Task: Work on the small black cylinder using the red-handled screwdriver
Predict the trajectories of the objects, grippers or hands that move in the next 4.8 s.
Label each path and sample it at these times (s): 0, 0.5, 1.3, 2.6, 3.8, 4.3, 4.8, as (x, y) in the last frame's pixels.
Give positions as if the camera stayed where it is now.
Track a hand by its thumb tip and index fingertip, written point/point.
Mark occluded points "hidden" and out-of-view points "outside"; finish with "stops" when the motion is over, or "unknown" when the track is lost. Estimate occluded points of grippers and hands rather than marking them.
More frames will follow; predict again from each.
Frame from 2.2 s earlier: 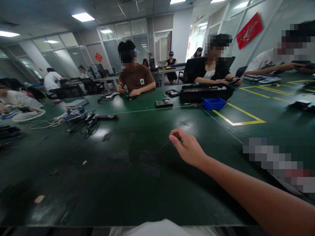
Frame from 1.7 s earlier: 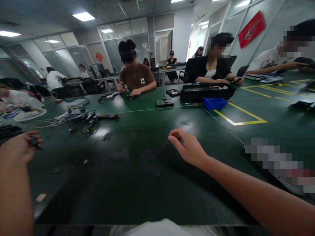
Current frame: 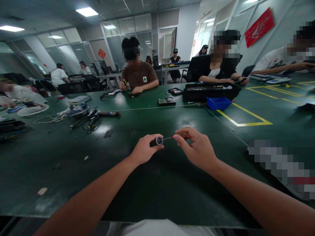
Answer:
small black cylinder with silver rim: (157, 142) (157, 142) (156, 142) (156, 141) (158, 143) (153, 136) (158, 141)
left hand: (163, 147)/(163, 137) (163, 147)/(163, 138) (162, 146)/(162, 137) (162, 145)/(162, 135) (163, 148)/(163, 139) (159, 139)/(157, 130) (163, 146)/(162, 144)
right hand: (175, 137)/(175, 136) (177, 139)/(172, 137) (175, 138)/(171, 130) (176, 135)/(174, 136) (178, 134)/(177, 137) stops

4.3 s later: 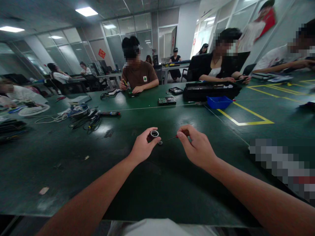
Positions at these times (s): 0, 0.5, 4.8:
small black cylinder with silver rim: (153, 136) (158, 141) hidden
left hand: (159, 138)/(158, 129) (164, 145)/(162, 143) (49, 130)/(53, 124)

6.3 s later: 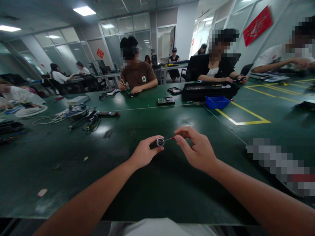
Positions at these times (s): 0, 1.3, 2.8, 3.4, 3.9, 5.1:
red-handled screwdriver: (174, 138) (174, 139) (172, 137) (175, 136) (177, 135) (178, 133)
small black cylinder with silver rim: (157, 143) (157, 143) (156, 141) (157, 142) (158, 143) (153, 137)
left hand: (164, 148)/(164, 138) (162, 148)/(163, 138) (160, 145)/(162, 135) (162, 147)/(162, 136) (163, 148)/(164, 138) (157, 139)/(159, 133)
right hand: (177, 137)/(174, 135) (176, 137)/(171, 127) (175, 135)/(174, 135) (179, 131)/(176, 134) (180, 132)/(178, 134) (180, 129)/(179, 132)

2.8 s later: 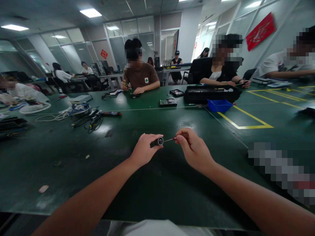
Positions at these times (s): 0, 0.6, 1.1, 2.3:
red-handled screwdriver: (175, 138) (178, 137) (179, 137) (180, 135)
left hand: (162, 146)/(164, 136) (164, 148)/(164, 137) (165, 149)/(165, 139) (159, 139)/(161, 134)
right hand: (178, 136)/(176, 137) (181, 133)/(179, 135) (183, 134)/(181, 136) (183, 131)/(182, 134)

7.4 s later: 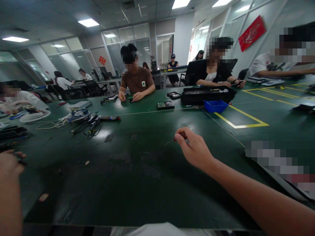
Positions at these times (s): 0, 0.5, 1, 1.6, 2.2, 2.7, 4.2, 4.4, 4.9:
red-handled screwdriver: (175, 139) (177, 136) (186, 136) (176, 140) (177, 137) (175, 138) (174, 142) stops
small black cylinder with silver rim: hidden (102, 127) (165, 148) (161, 145) (159, 144) stops
right hand: (177, 135)/(176, 137) (178, 131)/(178, 133) (187, 129)/(184, 131) (178, 139)/(176, 137) (178, 133)/(177, 134) (177, 136)/(175, 134) (175, 139)/(170, 136) (175, 142)/(170, 133) (176, 141)/(171, 133)

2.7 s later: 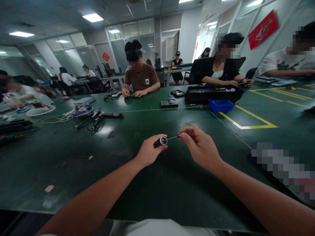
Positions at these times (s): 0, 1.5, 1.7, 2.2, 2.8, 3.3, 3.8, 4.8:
right hand: (181, 134)/(179, 133) (179, 137)/(174, 134) (179, 140)/(174, 131) (180, 139)/(176, 131) (181, 133)/(179, 135) (186, 130)/(183, 133) (180, 135)/(178, 137) (182, 135)/(181, 137)

